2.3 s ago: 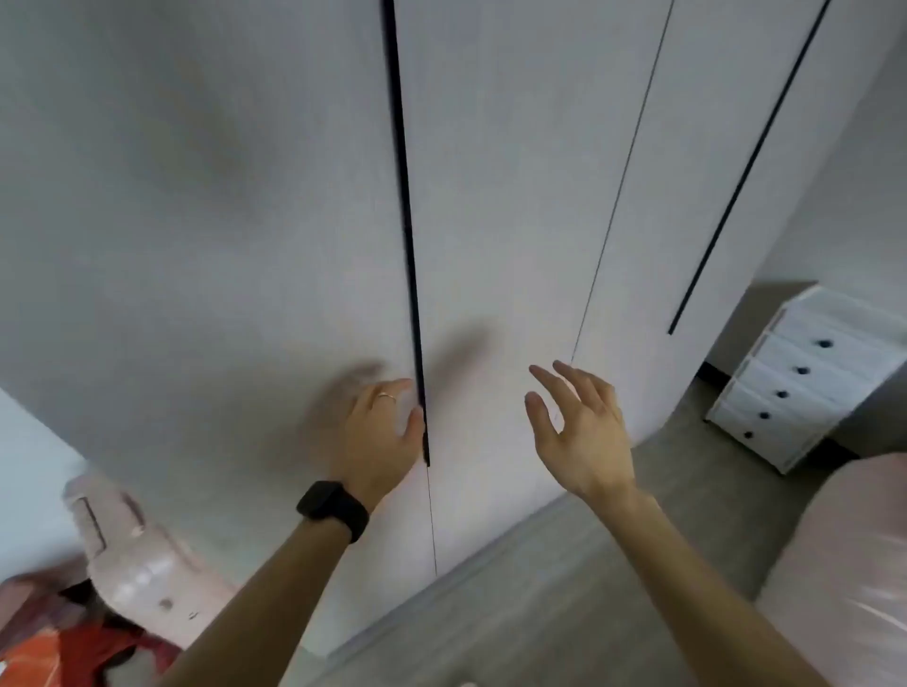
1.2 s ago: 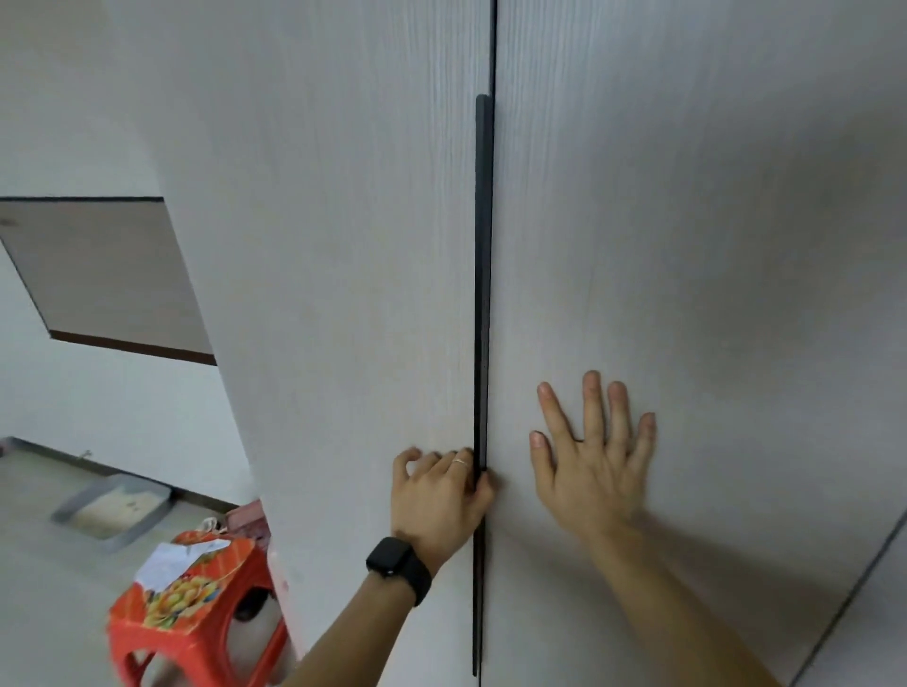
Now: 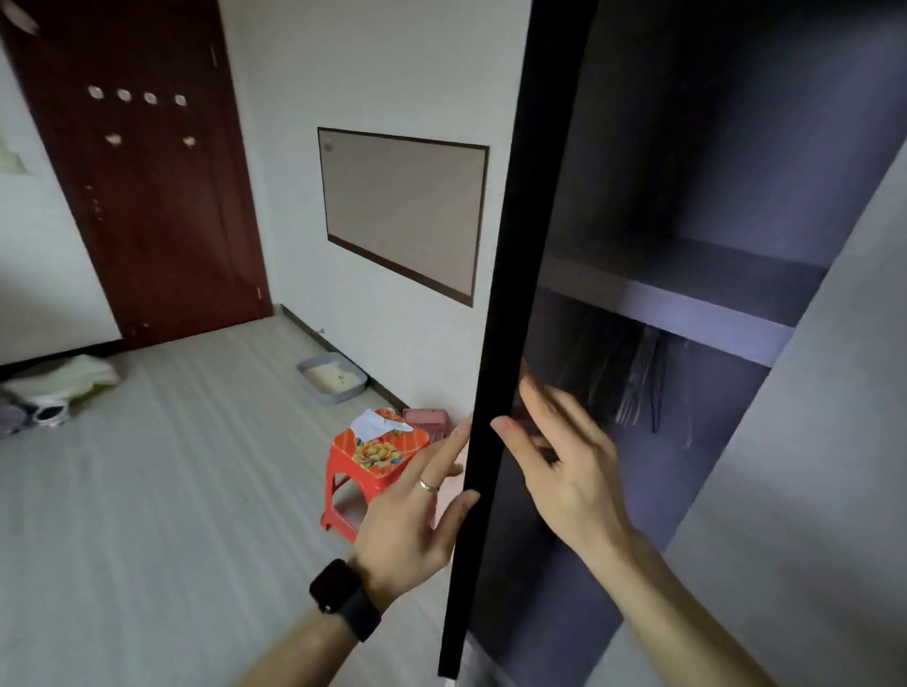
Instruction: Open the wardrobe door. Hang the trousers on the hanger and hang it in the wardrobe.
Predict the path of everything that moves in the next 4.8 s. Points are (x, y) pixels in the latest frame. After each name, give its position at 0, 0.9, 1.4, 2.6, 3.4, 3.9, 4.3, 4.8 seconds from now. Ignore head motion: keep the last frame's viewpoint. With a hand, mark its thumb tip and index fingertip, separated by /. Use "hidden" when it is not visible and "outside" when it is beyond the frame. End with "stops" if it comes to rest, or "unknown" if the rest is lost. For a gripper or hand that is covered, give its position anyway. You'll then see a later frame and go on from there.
wardrobe door with long black handle: (503, 340) (412, 327) stops
plain wardrobe door without handle: (808, 496) (808, 496) (808, 496) (843, 521) outside outside outside outside
left hand: (475, 491)/(462, 420) (363, 455)/(367, 412) (689, 450)/(702, 420) (742, 601)/(763, 569) outside unknown
right hand: (504, 417)/(523, 369) (465, 444)/(460, 403) (837, 491)/(854, 449) (806, 552)/outside unknown

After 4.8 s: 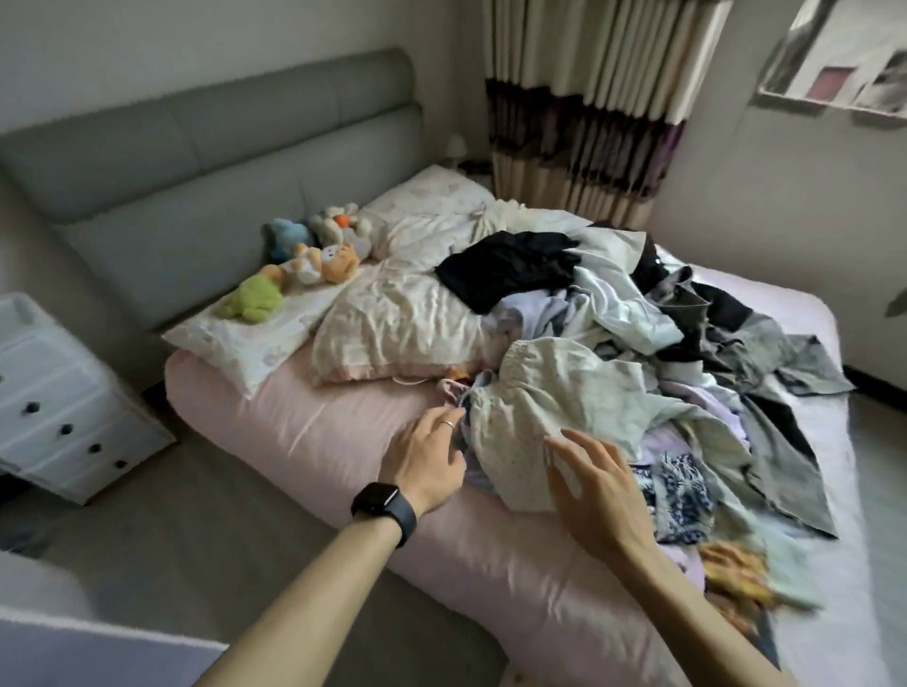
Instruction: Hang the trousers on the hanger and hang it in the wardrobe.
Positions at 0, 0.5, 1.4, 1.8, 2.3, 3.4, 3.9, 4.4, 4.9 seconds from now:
cream floral trousers: (567, 411) (567, 411) (559, 429) (563, 425) (563, 413) (720, 165) (587, 4) (554, 167) (484, 450)
left hand: (458, 449)/(463, 404) (506, 369)/(503, 347) (488, 399)/(479, 388) (483, 390)/(479, 387) (495, 365)/(492, 369) outside outside (436, 12)/outside (73, 433)/(49, 351)
right hand: (554, 478)/(548, 445) (607, 381)/(609, 356) (533, 366)/(541, 349) (532, 363)/(551, 365) (581, 345)/(593, 351) outside outside (433, 48)/(423, 29) (244, 236)/(207, 164)

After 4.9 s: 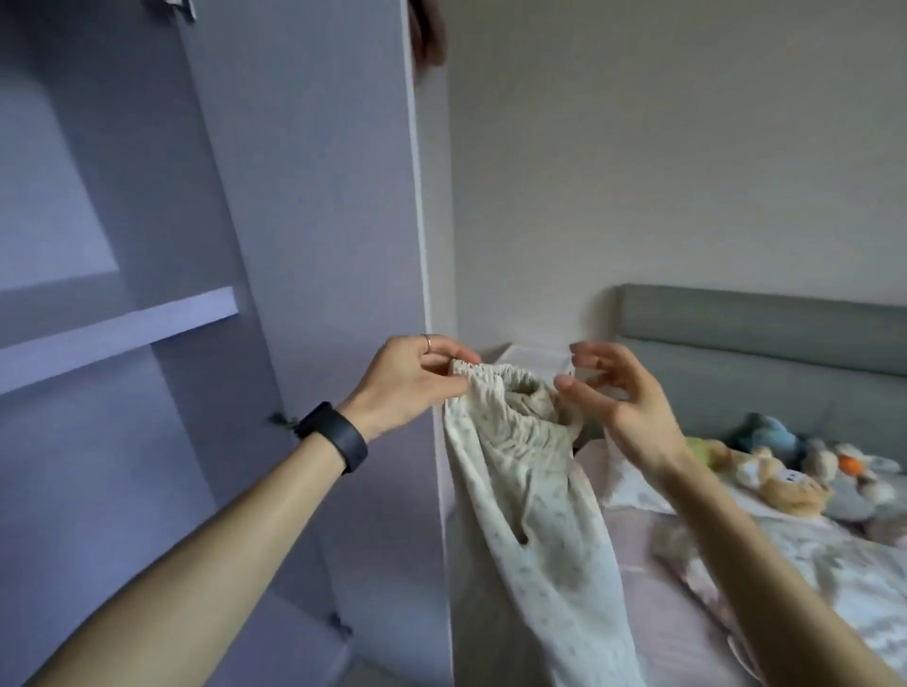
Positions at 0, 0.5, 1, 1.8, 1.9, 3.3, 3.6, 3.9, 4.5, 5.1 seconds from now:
cream floral trousers: (539, 531) (194, 555) (75, 605) outside outside outside outside outside outside (261, 612)
white wire hanger: hidden outside outside outside outside outside (35, 481) (98, 535) (185, 555) (249, 542)
left hand: (466, 389)/(480, 369) (169, 420)/(162, 419) (14, 501)/(14, 497) outside outside outside outside outside (149, 597)/(172, 600) (182, 578)/(184, 562)
right hand: (557, 378)/(569, 350) (215, 407)/(236, 416) (198, 499)/(207, 453) outside outside (42, 472)/(29, 470) (117, 491)/(96, 503) (204, 527)/(217, 549) (238, 530)/(228, 554) (237, 584)/(229, 574)

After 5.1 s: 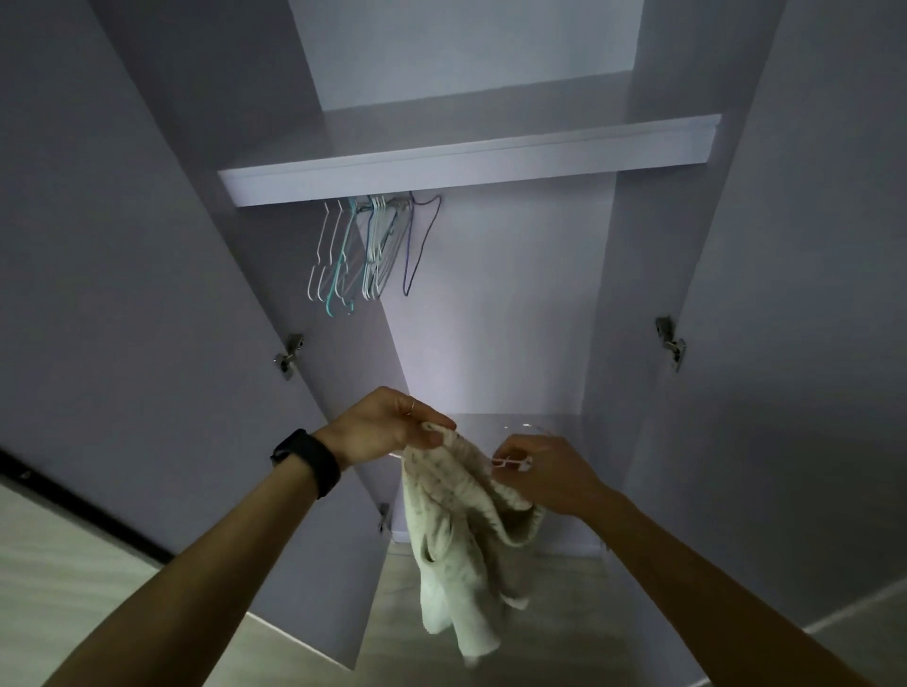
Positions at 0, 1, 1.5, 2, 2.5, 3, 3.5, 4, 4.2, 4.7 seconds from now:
cream floral trousers: (465, 531) (463, 480) (439, 423) (412, 403) (416, 401) (482, 409) (491, 411) (468, 428) (438, 428) (441, 448)
white wire hanger: (503, 460) (575, 230) (525, 153) (453, 228) (452, 283) (437, 296) (459, 315) (452, 274) (414, 280) (419, 328)
left hand: (440, 438)/(452, 425) (437, 333)/(439, 329) (382, 268)/(390, 263) (337, 224)/(345, 219) (296, 213)/(306, 211) (359, 256)/(378, 256) (386, 262)/(393, 261) (435, 293)/(431, 317) (390, 291)/(389, 314) (413, 309)/(413, 329)
right hand: (484, 476)/(490, 459) (609, 247)/(609, 264) (565, 203)/(558, 206) (509, 262)/(509, 277) (496, 292)/(511, 316) (457, 277)/(490, 291) (467, 302)/(497, 309) (459, 251)/(464, 272) (523, 293)/(529, 321) (537, 316)/(546, 341)

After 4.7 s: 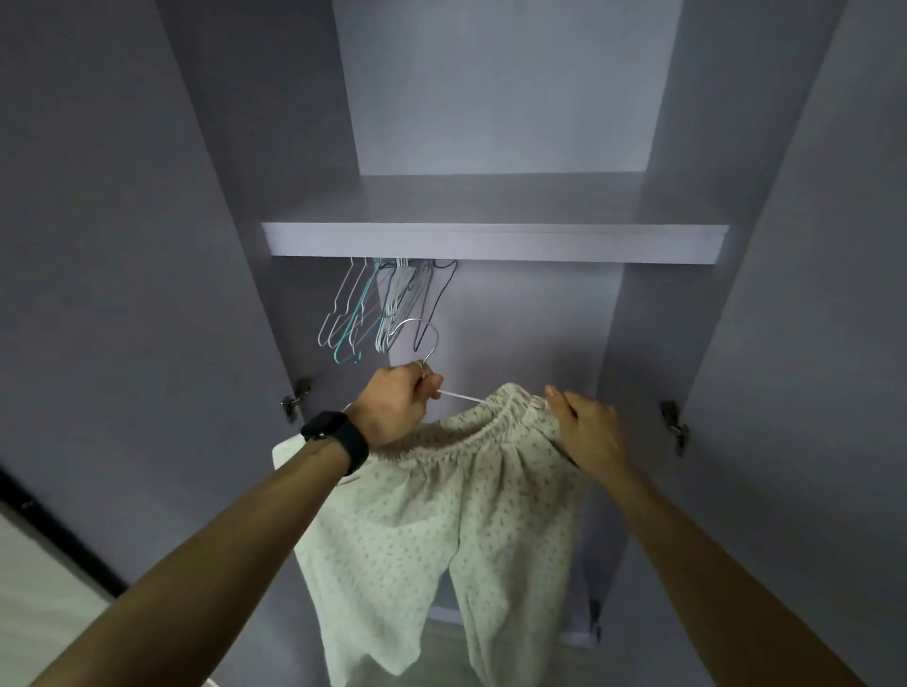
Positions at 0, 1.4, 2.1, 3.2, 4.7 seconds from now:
cream floral trousers: (446, 517) (493, 512) (468, 488) (580, 418) (564, 359)
white wire hanger: (442, 397) (480, 400) (502, 380) (607, 329) (630, 284)
left hand: (435, 374)/(432, 393) (479, 380)/(473, 397) (506, 361)/(494, 379) (534, 273)/(537, 233) (584, 462)/(613, 425)
right hand: (551, 392)/(558, 417) (557, 417)/(576, 440) (545, 425)/(554, 429) (617, 356)/(623, 364) (644, 492)/(656, 469)

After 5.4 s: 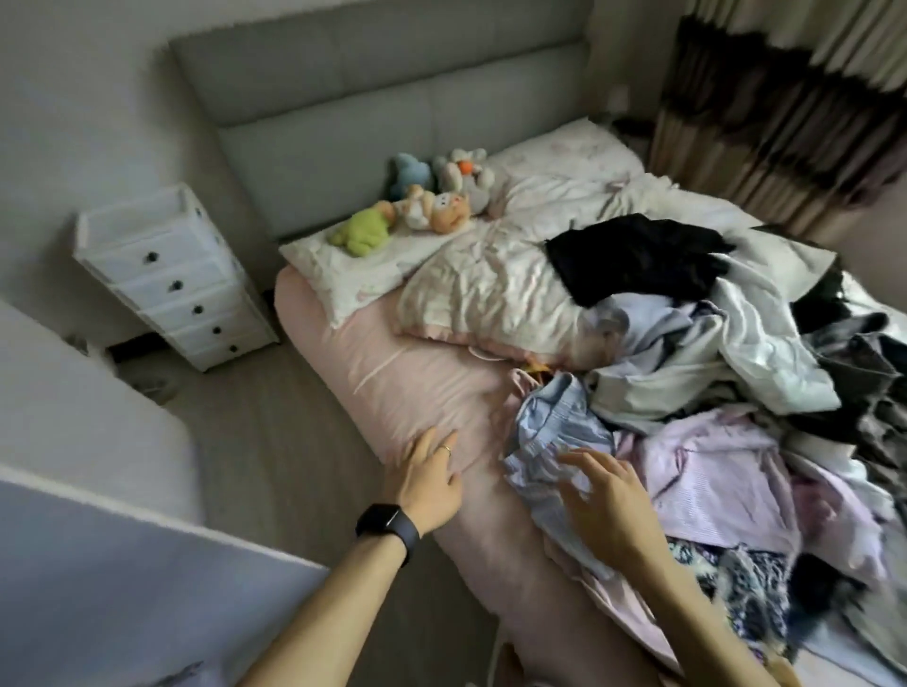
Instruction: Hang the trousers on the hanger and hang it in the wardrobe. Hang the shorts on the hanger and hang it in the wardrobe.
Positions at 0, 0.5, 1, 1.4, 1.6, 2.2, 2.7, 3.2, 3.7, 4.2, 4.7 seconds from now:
blue striped shorts: (556, 453) (556, 453) (556, 453) (558, 459) (555, 403) (491, 215) (387, 414) outside outside outside outside
left hand: (457, 471)/(455, 427) (496, 436)/(494, 410) (485, 458)/(482, 428) (478, 449)/(476, 431) (494, 414)/(486, 391) (403, 210)/(417, 191) (246, 394)/(261, 372) outside outside unknown
right hand: (563, 497)/(554, 466) (591, 442)/(596, 420) (577, 414)/(557, 371) (574, 403)/(576, 390) (573, 351)/(577, 346) (571, 173)/(571, 165) (459, 307)/(476, 311) outside/(193, 645) outside outside outside

